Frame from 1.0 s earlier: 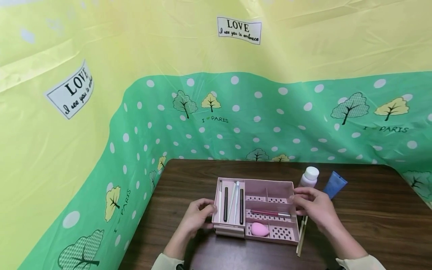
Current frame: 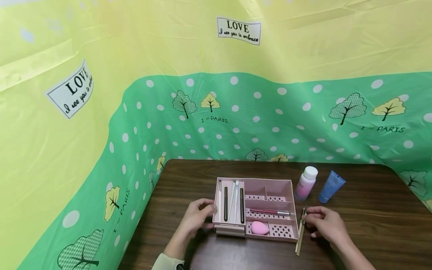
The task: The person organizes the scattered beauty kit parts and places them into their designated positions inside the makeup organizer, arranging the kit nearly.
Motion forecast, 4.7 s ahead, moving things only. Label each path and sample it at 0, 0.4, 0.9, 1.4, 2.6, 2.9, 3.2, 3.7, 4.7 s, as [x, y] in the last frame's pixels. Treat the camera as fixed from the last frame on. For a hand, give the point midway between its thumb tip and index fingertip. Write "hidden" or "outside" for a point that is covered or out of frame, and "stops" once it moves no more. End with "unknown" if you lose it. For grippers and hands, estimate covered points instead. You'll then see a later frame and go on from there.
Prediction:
gold-handled makeup brush: [302, 232] [301, 232] [304, 232] [307, 235] [312, 234] [311, 229] [309, 225] [301, 219] [289, 210]
right hand: [313, 214] [313, 219] [314, 219] [314, 219] [317, 218] [318, 214] [316, 211] [306, 203] [294, 194]

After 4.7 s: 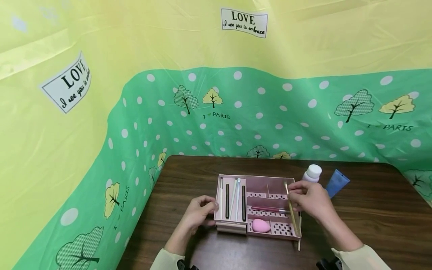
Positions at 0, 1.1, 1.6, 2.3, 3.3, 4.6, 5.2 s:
gold-handled makeup brush: [292, 209] [256, 202] [243, 197] [234, 194] [231, 197] [229, 201] [229, 202]
right hand: [297, 193] [261, 187] [251, 183] [242, 181] [238, 184] [239, 187] [248, 189]

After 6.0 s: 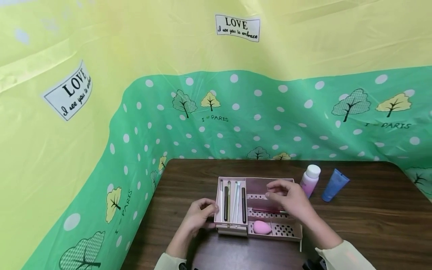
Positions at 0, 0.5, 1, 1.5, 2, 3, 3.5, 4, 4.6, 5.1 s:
cream-handled makeup brush: [301, 231] [301, 231] [301, 231] [301, 231] [300, 226] [305, 228] [309, 226] [310, 217] [293, 213] [275, 205]
right hand: [274, 192] [292, 197] [305, 203] [309, 209] [310, 216] [312, 218] [315, 215] [316, 209] [304, 202] [290, 196]

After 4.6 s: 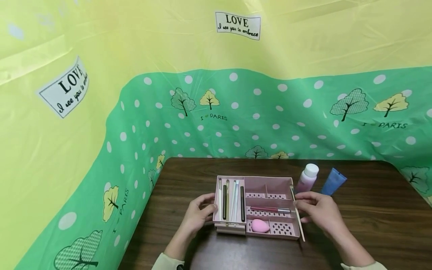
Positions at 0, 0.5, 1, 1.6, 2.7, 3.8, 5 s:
cream-handled makeup brush: [297, 214] [283, 208] [269, 205] [251, 205] [231, 202] stops
right hand: [302, 201] [288, 195] [272, 192] [254, 195] [238, 188] [235, 189] [240, 190]

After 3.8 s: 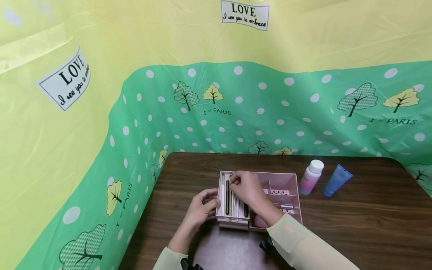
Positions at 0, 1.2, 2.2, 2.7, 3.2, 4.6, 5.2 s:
right hand: [238, 184] [243, 186] [262, 184] [286, 185] [310, 190] [350, 189] [353, 182]

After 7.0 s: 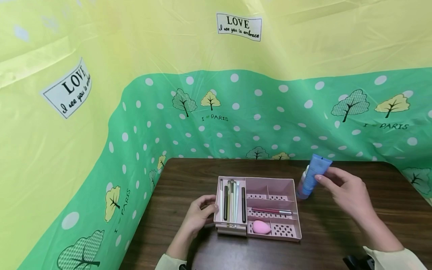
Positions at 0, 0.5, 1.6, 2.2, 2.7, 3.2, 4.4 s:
blue cosmetic tube: [315, 175] [296, 170] [267, 181] [262, 187] stops
right hand: [328, 174] [307, 170] [277, 180] [272, 187] [270, 190] [273, 190] [303, 188]

